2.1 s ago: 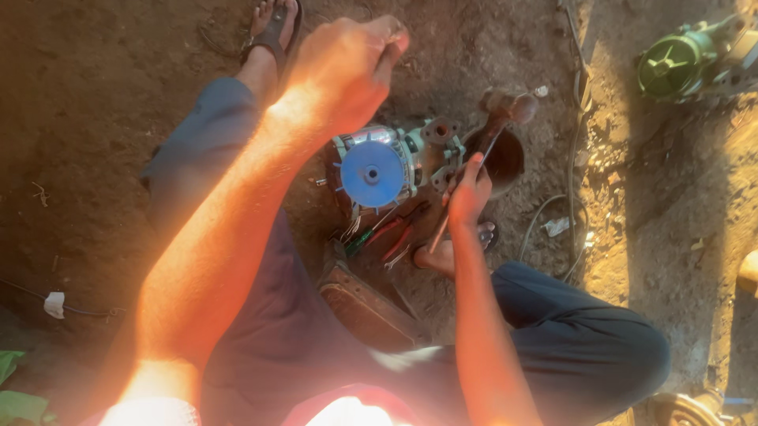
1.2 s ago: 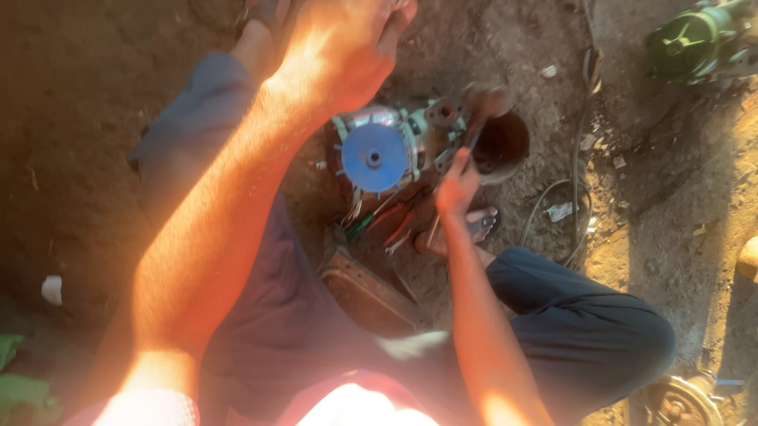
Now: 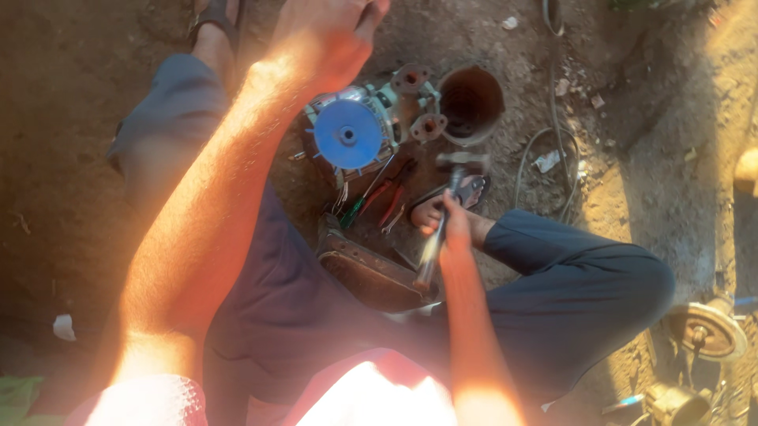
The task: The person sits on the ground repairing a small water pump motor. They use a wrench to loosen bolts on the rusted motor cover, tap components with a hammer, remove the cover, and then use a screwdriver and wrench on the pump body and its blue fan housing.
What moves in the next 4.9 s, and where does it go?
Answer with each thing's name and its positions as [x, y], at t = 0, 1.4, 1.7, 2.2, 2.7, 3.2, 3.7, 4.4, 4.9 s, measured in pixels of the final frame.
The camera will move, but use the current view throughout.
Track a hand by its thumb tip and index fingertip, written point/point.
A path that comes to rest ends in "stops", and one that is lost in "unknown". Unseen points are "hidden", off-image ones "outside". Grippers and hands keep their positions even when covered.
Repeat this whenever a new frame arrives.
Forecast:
metal-handled hammer: [450, 204] [401, 211] stops
small flat metal strip: hidden hidden hidden [394, 96] [426, 93] [463, 109] [463, 112] [418, 147] [408, 137]
left hand: [375, 7]/[371, 1] [364, 24]/[365, 17] [367, 21]/[361, 24] [400, 57]/[408, 44] [423, 107]/[418, 73] [377, 179]/[375, 94] [406, 145]/[392, 108] [413, 151]/[414, 147] [396, 138]/[400, 139]
right hand: [446, 189]/[440, 202] [385, 219]/[405, 202] [405, 188]/[424, 176] [405, 111]/[392, 107] [429, 109]/[422, 107] [477, 123]/[473, 116] [471, 124]/[467, 115] [418, 182]/[425, 183] [380, 203]/[382, 212]

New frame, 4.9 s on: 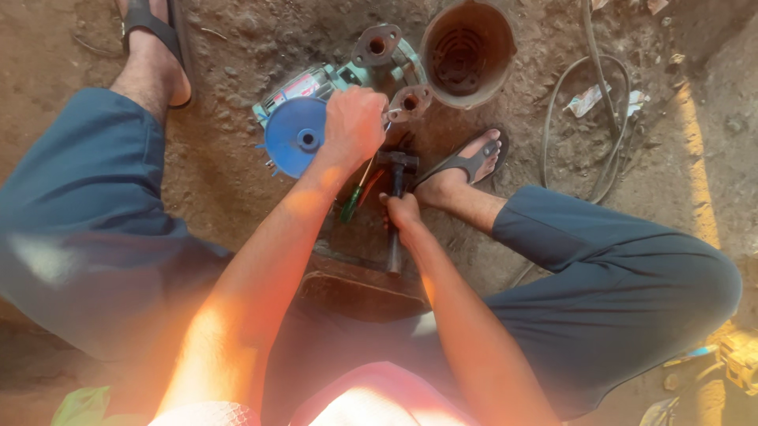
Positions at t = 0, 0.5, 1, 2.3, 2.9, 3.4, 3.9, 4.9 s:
metal-handled hammer: [397, 199] [442, 190] [420, 158] [417, 157] [419, 154] [425, 153] [430, 157] [434, 153]
right hand: [377, 188]/[381, 198] [424, 186]/[438, 188] [417, 140]/[425, 142] [413, 141]/[421, 143] [416, 138]/[420, 144] [426, 133]/[426, 139] [424, 138]/[439, 133] [433, 131]/[428, 141]

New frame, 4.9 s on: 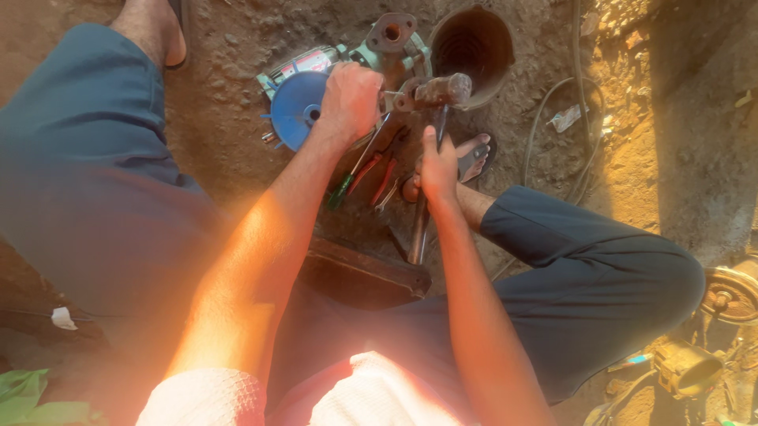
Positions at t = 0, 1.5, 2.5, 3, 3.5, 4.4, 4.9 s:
right hand: [431, 126]/[424, 136] [438, 130]/[429, 142] [428, 131]/[424, 141] [424, 125]/[425, 121] [435, 123]/[429, 130] [428, 129]/[428, 131] [433, 128]/[426, 140]

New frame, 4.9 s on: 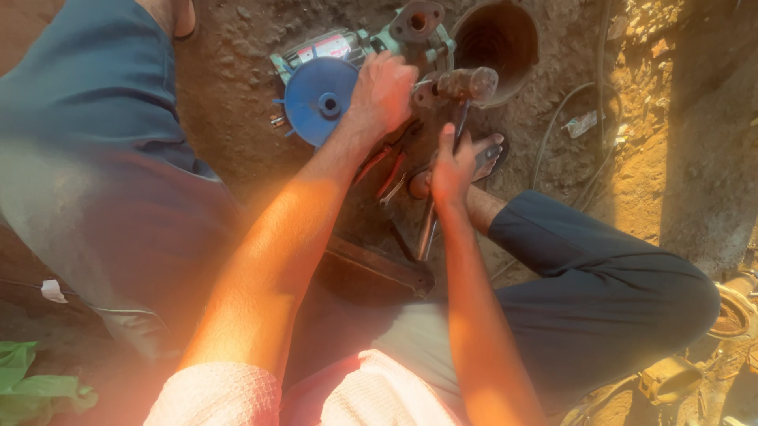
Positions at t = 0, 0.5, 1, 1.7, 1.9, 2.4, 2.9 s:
metal-handled hammer: [454, 140] [442, 136] [449, 142] [440, 139] [444, 138] [443, 169] [399, 178]
small flat metal strip: [420, 84] [421, 81] [421, 79] [434, 61] [377, 47] outside outside
left hand: [402, 91]/[409, 85] [405, 85]/[409, 83] [401, 85]/[405, 80] [421, 58]/[429, 45] [359, 39]/[366, 17] outside [256, 10]/outside
right hand: [450, 125]/[441, 135] [436, 123]/[441, 123] [447, 123]/[438, 128] [440, 117]/[431, 122] [445, 112]/[431, 122] [445, 125]/[436, 139] [375, 167]/[391, 152]

